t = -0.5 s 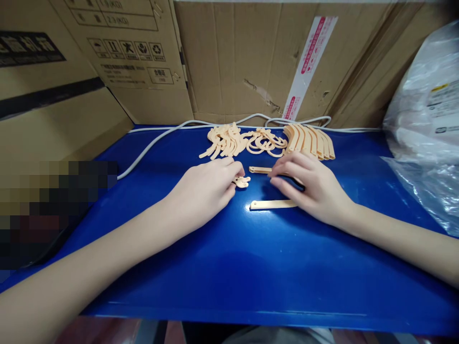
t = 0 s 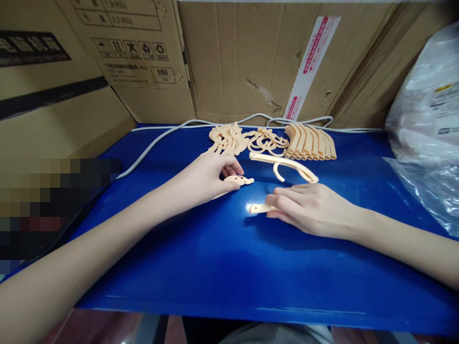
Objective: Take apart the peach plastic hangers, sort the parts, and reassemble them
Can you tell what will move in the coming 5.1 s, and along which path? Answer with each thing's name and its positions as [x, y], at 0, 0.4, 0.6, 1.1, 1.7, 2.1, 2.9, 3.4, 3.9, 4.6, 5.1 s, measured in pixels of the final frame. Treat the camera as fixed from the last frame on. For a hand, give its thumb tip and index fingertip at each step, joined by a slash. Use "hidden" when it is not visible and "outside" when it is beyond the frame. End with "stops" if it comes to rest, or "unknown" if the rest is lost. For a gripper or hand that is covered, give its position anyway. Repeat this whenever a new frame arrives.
peach folding hanger body with hook: [290, 182] [293, 182] [291, 180] [289, 177] [291, 173] [287, 178] [293, 171] [294, 170] [293, 171] [292, 172] [288, 176]
small notched peach hanger extension: [234, 180] [234, 173] [231, 163] [239, 165] [248, 171] [250, 176] [248, 187] [248, 188] [252, 189] stops
left hand: [244, 183]/[243, 180] [248, 179]/[240, 180] [245, 166]/[236, 170] [249, 164]/[247, 180] [258, 182]/[247, 184] [259, 180]/[247, 191] [253, 190]/[239, 201] [257, 197]/[240, 199] [257, 195]/[236, 192] [258, 196]/[238, 192] [256, 192]/[234, 192]
right hand: [270, 213]/[270, 209] [271, 208]/[275, 206] [271, 205]/[272, 201] [269, 202]/[266, 200] [270, 197]/[263, 193] [269, 203]/[258, 196] [273, 200]/[262, 188] [274, 197]/[263, 186] [274, 198]/[267, 188] [274, 197]/[268, 190] [272, 198]/[265, 195]

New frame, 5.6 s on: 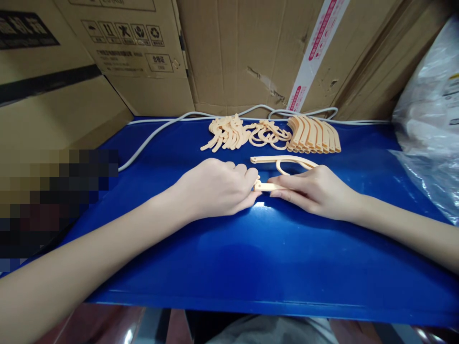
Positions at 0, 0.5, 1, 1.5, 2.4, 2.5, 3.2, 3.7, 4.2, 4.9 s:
small notched peach hanger extension: [255, 184] [252, 181] [253, 181] [255, 181] [256, 181] [256, 181] [255, 183] [250, 187] [248, 189] [248, 190]

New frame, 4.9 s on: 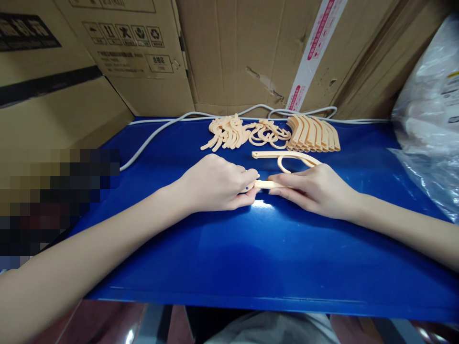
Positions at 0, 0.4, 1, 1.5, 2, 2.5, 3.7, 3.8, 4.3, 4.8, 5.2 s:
peach folding hanger body with hook: [291, 167] [289, 168] [288, 161] [283, 152] [286, 170] [284, 172] [279, 181] [279, 182] [287, 206] [296, 227] [274, 226]
small notched peach hanger extension: [247, 188] [245, 193] [248, 180] [240, 174] [247, 198] [243, 189] [246, 197] [245, 198] [251, 198] [257, 198] [263, 198]
small notched peach hanger extension: hidden hidden hidden [259, 190] [259, 190] [259, 190] [259, 190] [259, 190] [259, 190] [235, 174] [340, 138]
left hand: [254, 187]/[239, 187] [253, 193]/[238, 192] [252, 180]/[237, 184] [245, 173]/[230, 176] [239, 197]/[242, 196] [243, 168]/[264, 161] [259, 200]/[254, 189] [260, 200]/[257, 188] [272, 227]/[268, 224] [271, 226]/[279, 230] [276, 215]/[258, 188]
right hand: [275, 191]/[266, 188] [273, 194]/[266, 188] [275, 183]/[271, 176] [296, 147]/[280, 151] [284, 158]/[275, 163] [285, 159]/[272, 157] [283, 172]/[273, 176] [283, 175]/[273, 179] [284, 188]/[274, 195] [256, 170]/[258, 171] [340, 100]/[333, 104]

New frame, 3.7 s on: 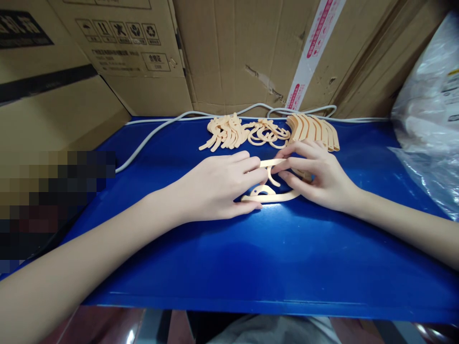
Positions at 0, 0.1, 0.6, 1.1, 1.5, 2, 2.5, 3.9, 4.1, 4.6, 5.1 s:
peach folding hanger body with hook: [279, 182] [278, 183] [287, 207] [297, 229] [274, 228] [237, 186] [243, 185] [239, 174] stops
small notched peach hanger extension: [245, 198] [245, 199] [251, 199] [257, 199] [262, 199] [247, 169] hidden hidden hidden hidden hidden
small notched peach hanger extension: [259, 190] [259, 190] [259, 190] [234, 174] [341, 138] [298, 185] [298, 172] [292, 176] [293, 176] [290, 182] [299, 186]
left hand: [259, 202]/[254, 190] [259, 201]/[257, 189] [272, 229]/[268, 225] [271, 228]/[280, 232] [277, 216]/[257, 189] [231, 171]/[236, 171] [255, 182]/[251, 177] [271, 189]/[262, 194] [273, 189]/[264, 193] [272, 192]/[268, 190] [272, 194]/[268, 190]
right hand: [283, 173]/[273, 177] [283, 176]/[272, 179] [284, 189]/[274, 196] [256, 171]/[258, 171] [341, 99]/[334, 103] [287, 174]/[277, 177] [283, 178]/[272, 164] [283, 186]/[283, 189] [285, 185]/[278, 187] [289, 188]/[278, 180] [287, 190]/[275, 185]

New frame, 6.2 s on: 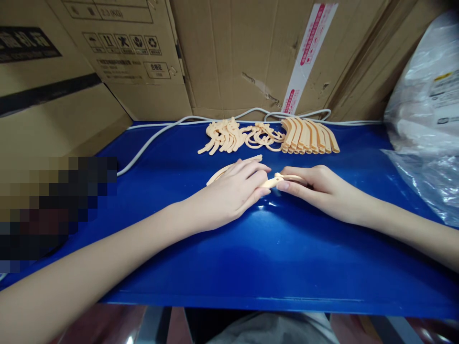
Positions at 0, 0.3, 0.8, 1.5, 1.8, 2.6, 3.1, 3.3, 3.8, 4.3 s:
peach folding hanger body with hook: [240, 177] [238, 177] [238, 178] [239, 180] [240, 181] [246, 187] [238, 186] stops
small notched peach hanger extension: [292, 178] [291, 178] [284, 184] [294, 190] [294, 192] [303, 203] [301, 207] [298, 207] [289, 191] [268, 181]
left hand: [270, 192]/[269, 188] [269, 191]/[270, 187] [268, 193]/[268, 193] [269, 198]/[267, 198] [269, 197]/[266, 197] [263, 185]/[262, 183] [245, 177]/[247, 157] [245, 178]/[249, 159] stops
right hand: [277, 188]/[282, 197] [276, 186]/[285, 197] [279, 189]/[276, 186] [278, 193]/[273, 183] [277, 194]/[275, 187] [279, 207]/[286, 199] [280, 225]/[280, 201] [278, 232]/[275, 198] [276, 211]/[269, 188] [279, 207]/[265, 194]

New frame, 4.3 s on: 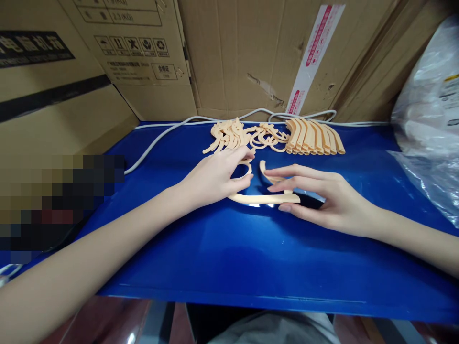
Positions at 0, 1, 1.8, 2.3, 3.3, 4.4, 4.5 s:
peach folding hanger body with hook: [244, 183] [246, 186] [247, 186] [252, 185] [255, 191] [270, 192] [267, 189]
small notched peach hanger extension: [273, 181] [263, 195] [272, 200] [270, 197] [266, 190] [248, 193] [246, 191]
left hand: [250, 175]/[254, 160] [251, 177]/[256, 164] [257, 185]/[258, 168] [258, 184]/[265, 166] [255, 186]/[275, 177] [263, 209]/[272, 171] [262, 207]/[269, 168]
right hand: [285, 207]/[270, 194] [280, 209]/[263, 200] [281, 207]/[265, 206] [285, 199]/[264, 198] [286, 192]/[269, 189] [277, 210]/[266, 184] [275, 207]/[270, 180]

